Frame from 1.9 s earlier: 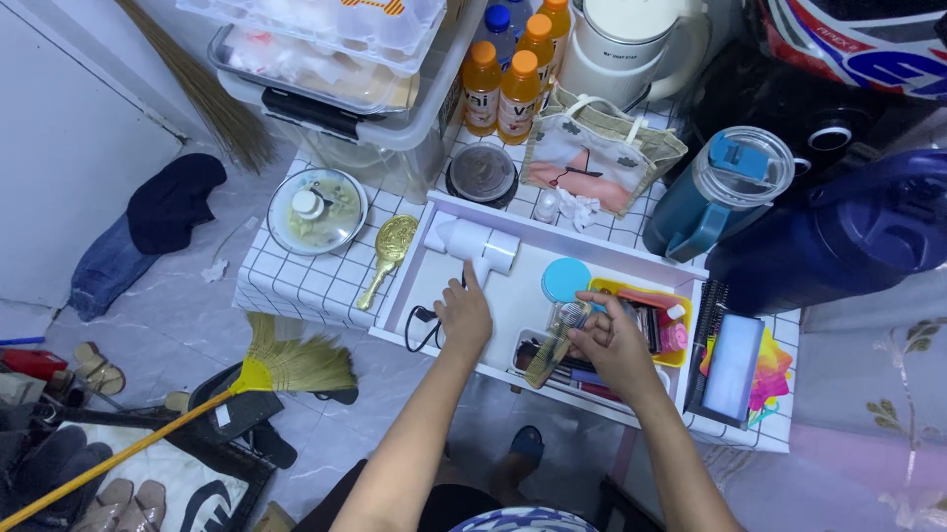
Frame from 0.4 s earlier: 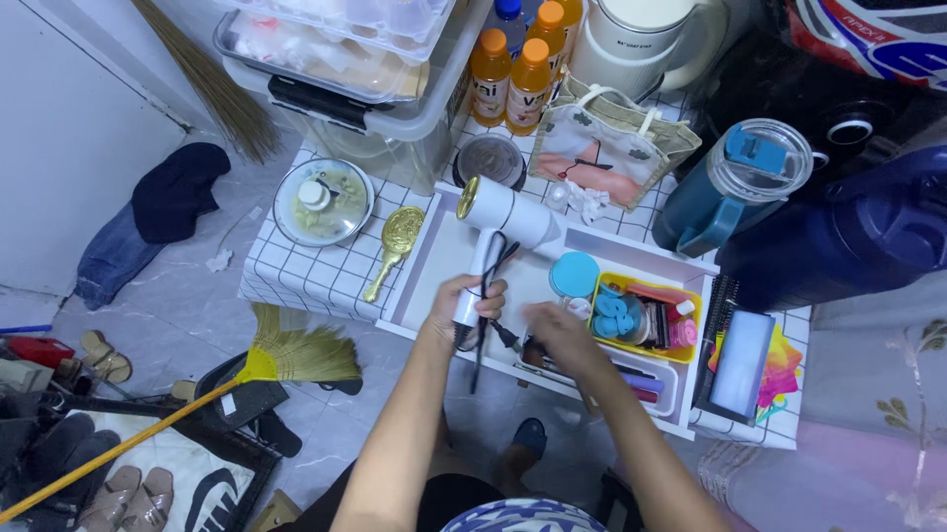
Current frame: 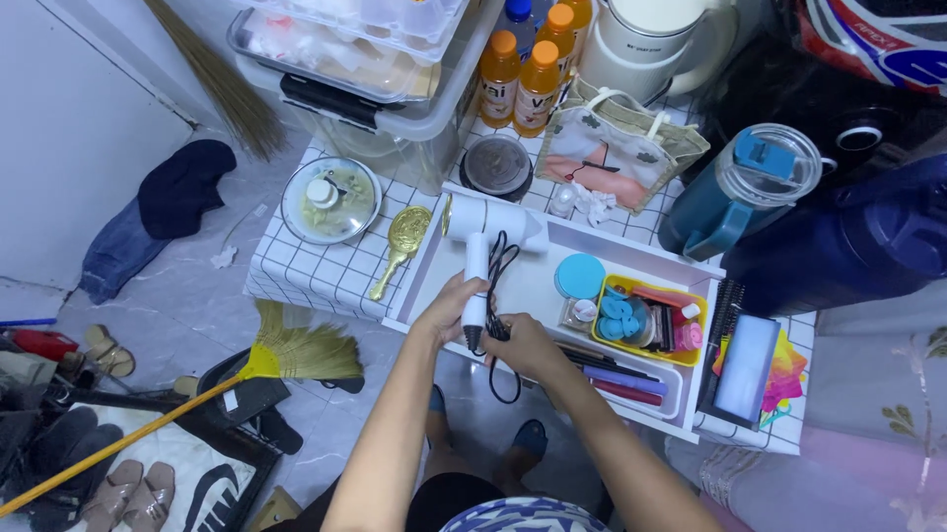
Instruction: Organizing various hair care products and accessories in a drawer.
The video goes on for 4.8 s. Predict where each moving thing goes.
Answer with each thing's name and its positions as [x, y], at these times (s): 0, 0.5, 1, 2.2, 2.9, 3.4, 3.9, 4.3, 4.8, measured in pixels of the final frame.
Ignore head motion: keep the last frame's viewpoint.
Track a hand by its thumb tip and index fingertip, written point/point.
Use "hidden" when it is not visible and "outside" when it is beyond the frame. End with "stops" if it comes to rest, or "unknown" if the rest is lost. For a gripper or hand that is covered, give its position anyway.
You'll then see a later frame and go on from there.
white hair dryer with black cord: [482, 241] [493, 256] [501, 256] [480, 244] [478, 243] [482, 237] stops
small olive-gold hairbrush: hidden hidden hidden [559, 321] [557, 296] [555, 277] [536, 284] [536, 265] [539, 308]
left hand: [487, 283]/[489, 283] [475, 276]/[481, 271] [477, 280]/[471, 275] [454, 282]/[445, 264] [465, 300]/[446, 274] [456, 301]/[445, 283] [537, 316]/[515, 300] [527, 293]/[511, 280] [477, 295]/[453, 269]
right hand: [482, 340]/[484, 345] [470, 326]/[475, 327] [484, 332]/[479, 314] [483, 331]/[474, 313] [551, 242]/[538, 250] [565, 267]/[564, 257] [586, 277]/[588, 266] [569, 303]/[567, 294] [541, 287]/[565, 251]

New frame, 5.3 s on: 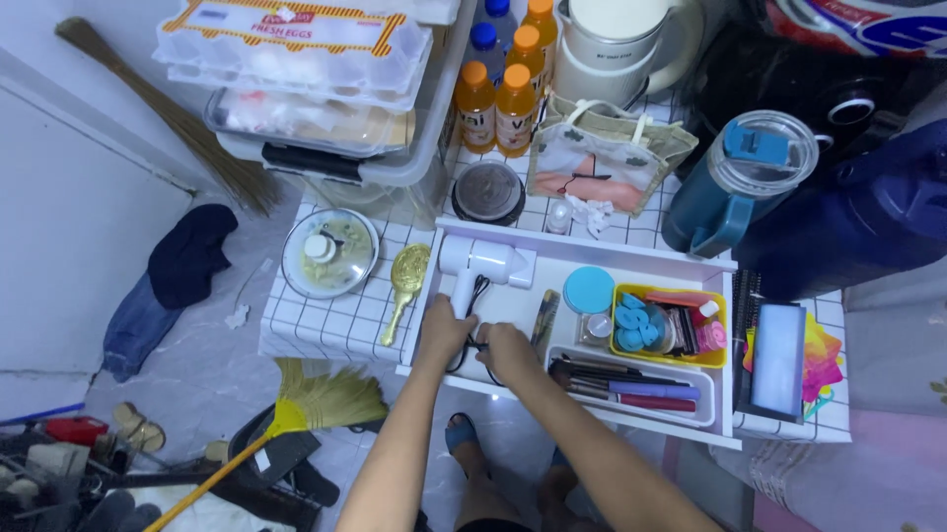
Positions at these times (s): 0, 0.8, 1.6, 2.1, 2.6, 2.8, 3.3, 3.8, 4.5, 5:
white hair dryer with black cord: [476, 269] [475, 267] [512, 268] [486, 270] stops
small olive-gold hairbrush: [543, 319] [543, 319] [543, 319] [543, 319] [543, 319] [543, 319] [543, 319] [543, 319] [549, 306] [468, 304]
light blue rectangular case: [778, 358] [778, 358] [778, 358] [778, 358] [778, 358] [778, 358] [778, 358] [778, 358] [763, 333] [632, 315]
left hand: [472, 318]/[449, 303] [476, 309]/[454, 299] [498, 348]/[464, 302] [469, 332]/[456, 340] [463, 348]/[448, 343] [452, 341]/[446, 340] [492, 309]/[478, 307] [456, 310]/[451, 304] [550, 326]/[524, 303] [477, 323]/[469, 317]
right hand: [476, 358]/[481, 339] [472, 365]/[475, 352] [503, 283]/[493, 287] [486, 292]/[473, 284] [489, 290]/[492, 292] [488, 291]/[494, 291] [491, 297]/[494, 291] [574, 296]/[568, 282] [738, 358]/[785, 353] [629, 339]/[641, 331]

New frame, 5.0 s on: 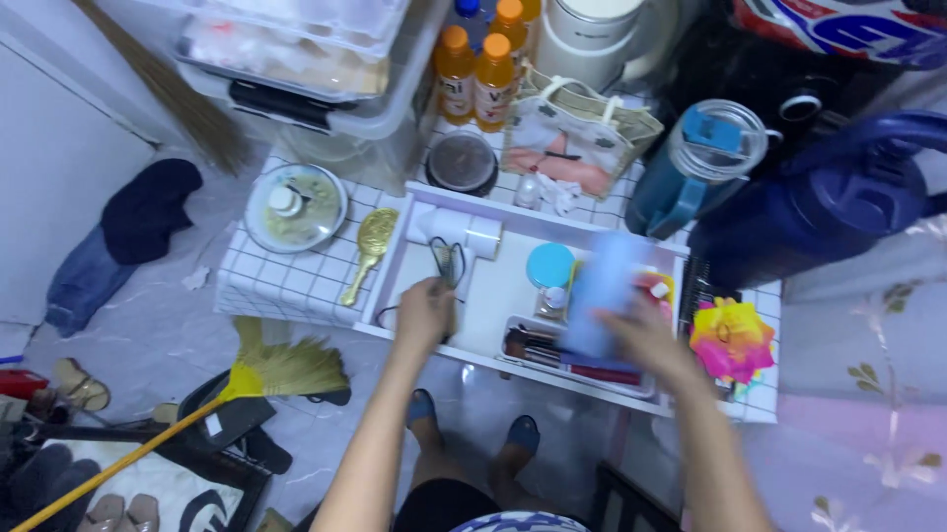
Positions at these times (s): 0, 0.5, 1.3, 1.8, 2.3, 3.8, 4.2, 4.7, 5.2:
small olive-gold hairbrush: [444, 269] [337, 310] [510, 282] [509, 309] [497, 305] stops
light blue rectangular case: [602, 293] [410, 284] [402, 280] stops
pink and yellow flower-shaped packets: [731, 340] [731, 340] [731, 340] [733, 330] [767, 345] [579, 297] [588, 331] [520, 273] [678, 294]
left hand: [452, 293]/[444, 287] [349, 317]/[338, 311] [495, 293]/[496, 293] [485, 304]/[485, 303] [598, 316]/[604, 314] [538, 295]/[558, 295] [533, 309]/[546, 305] [507, 285]/[511, 270] [539, 342]/[536, 314]
right hand: [597, 316]/[610, 311] [394, 296]/[431, 279] [663, 330]/[659, 317] [718, 333]/[788, 312] [779, 345]/[783, 338] [741, 303]/[751, 285] [621, 333]/[618, 332] [627, 277]/[624, 249] [683, 315]/[698, 306]

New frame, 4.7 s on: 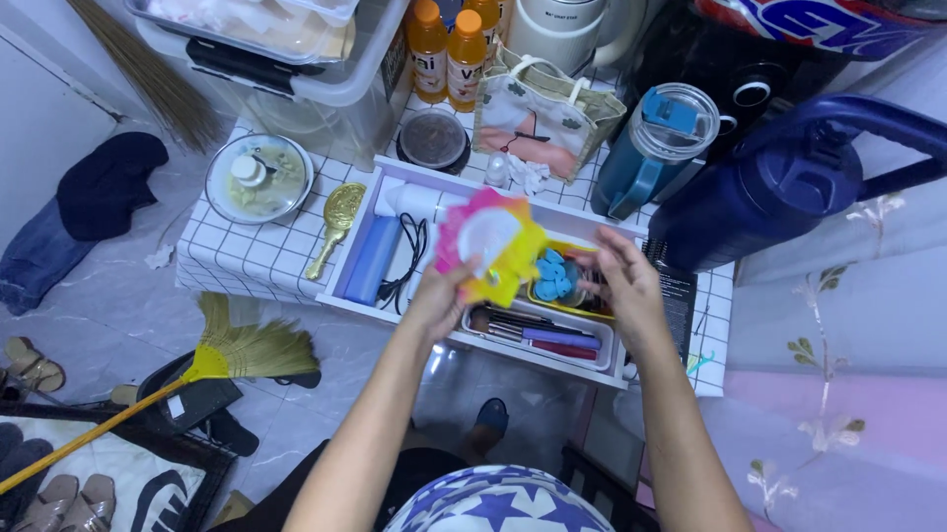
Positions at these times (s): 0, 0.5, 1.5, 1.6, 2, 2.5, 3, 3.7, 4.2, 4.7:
pink and yellow flower-shaped packets: [490, 247] [646, 271] [565, 230] [576, 223] [606, 247] [462, 234] [456, 251] [574, 286] [572, 325] [581, 321]
left hand: [480, 263]/[484, 249] [511, 321]/[509, 294] [494, 309]/[493, 291] [491, 306]/[491, 287] [455, 280]/[459, 264] [460, 253]/[454, 238] [446, 269]/[430, 261] [463, 284]/[453, 277] [464, 280]/[464, 279] [467, 270]/[460, 266]
right hand: [596, 255]/[594, 228] [650, 294]/[665, 286] [589, 244]/[578, 225] [599, 243]/[583, 218] [615, 261]/[620, 247] [483, 238]/[476, 213] [501, 272]/[524, 228] [590, 286]/[590, 261] [587, 324]/[582, 290] [702, 299]/[705, 282]

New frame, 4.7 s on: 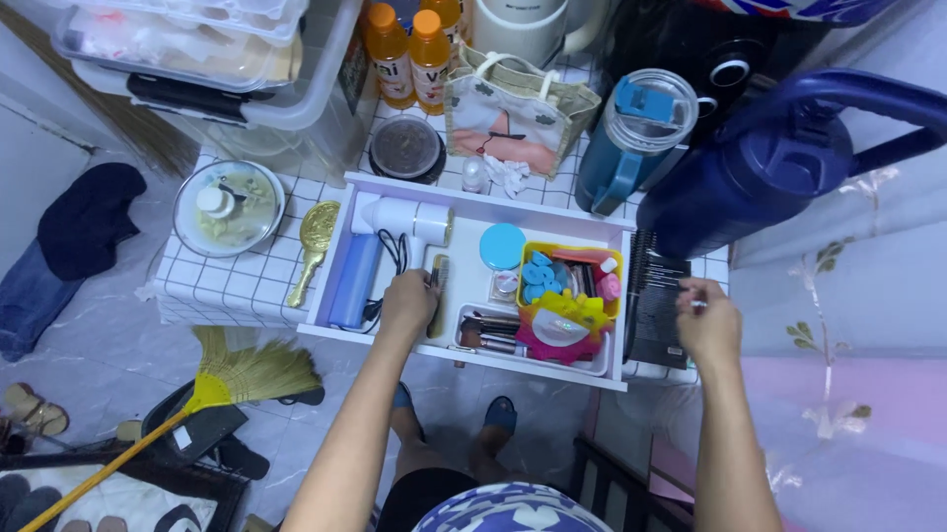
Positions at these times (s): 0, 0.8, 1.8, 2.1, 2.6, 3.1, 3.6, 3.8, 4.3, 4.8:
small olive-gold hairbrush: [438, 293] [424, 283] [418, 284] [423, 290] hidden hidden hidden [437, 328] [437, 328] hidden
black round hairbrush: [639, 281] [541, 257] [447, 247] stops
light blue wide-tooth comb: hidden [630, 283] [627, 308] [658, 277] [436, 266] [452, 267] [459, 262] [463, 262] [464, 267] [453, 269]
flat black Issy package: [658, 310] [658, 310] [658, 310] [658, 310] [658, 310] [658, 310] [658, 310] [665, 311] [665, 310] [673, 297]
left hand: [438, 289]/[432, 284] [428, 297]/[422, 289] [418, 300]/[420, 302] [416, 303]/[418, 303] [410, 300]/[408, 295] [425, 320]/[429, 308] [432, 320]/[422, 311] [433, 320]/[422, 313] [433, 308]/[419, 299] [420, 290]/[414, 284]
right hand: [677, 301]/[679, 283] [541, 281]/[558, 251] [620, 317]/[646, 321] [659, 293]/[675, 303] [437, 274]/[455, 259] [445, 279]/[456, 288] [602, 291]/[598, 281] [672, 325]/[710, 317] [657, 309]/[691, 311] [686, 290]/[702, 289]

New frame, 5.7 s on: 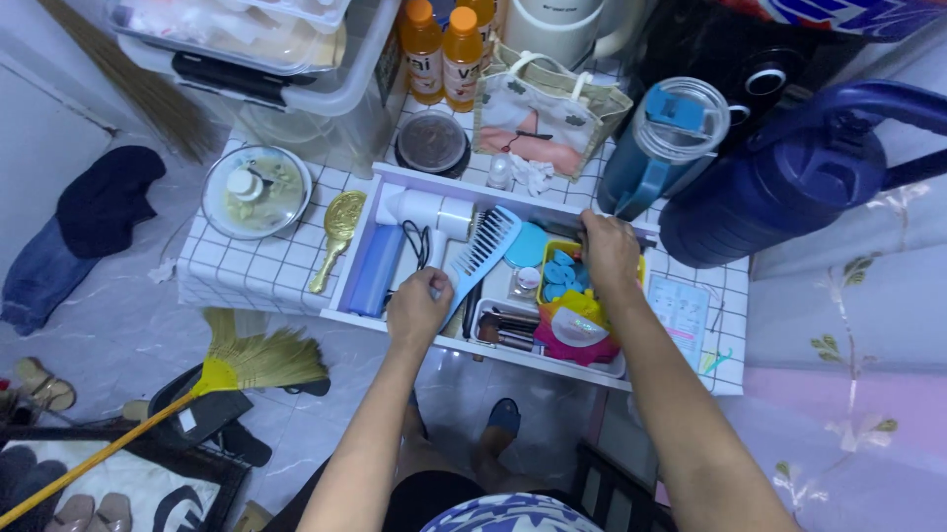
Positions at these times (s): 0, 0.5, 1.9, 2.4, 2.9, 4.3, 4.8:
light blue wide-tooth comb: [478, 259] hidden [439, 292] [439, 292] [439, 292] [469, 256] [475, 271]
flat black Issy package: [580, 229] [510, 266] [514, 252] [552, 284] [380, 332] [528, 280] [572, 280]
pale blue printed sachet: [678, 321] [678, 321] [518, 261] [562, 296] hidden hidden hidden
left hand: [445, 287]/[442, 282] [476, 276]/[472, 255] [500, 275]/[494, 255] [545, 348]/[481, 297] [381, 349]/[398, 337] [465, 301]/[459, 296] [470, 319]/[468, 314]
right hand: [585, 232]/[584, 221] [543, 270]/[566, 249] [540, 272]/[556, 244] [554, 331]/[575, 299] [469, 344]/[477, 298] [545, 275]/[551, 266] [589, 286]/[598, 269]

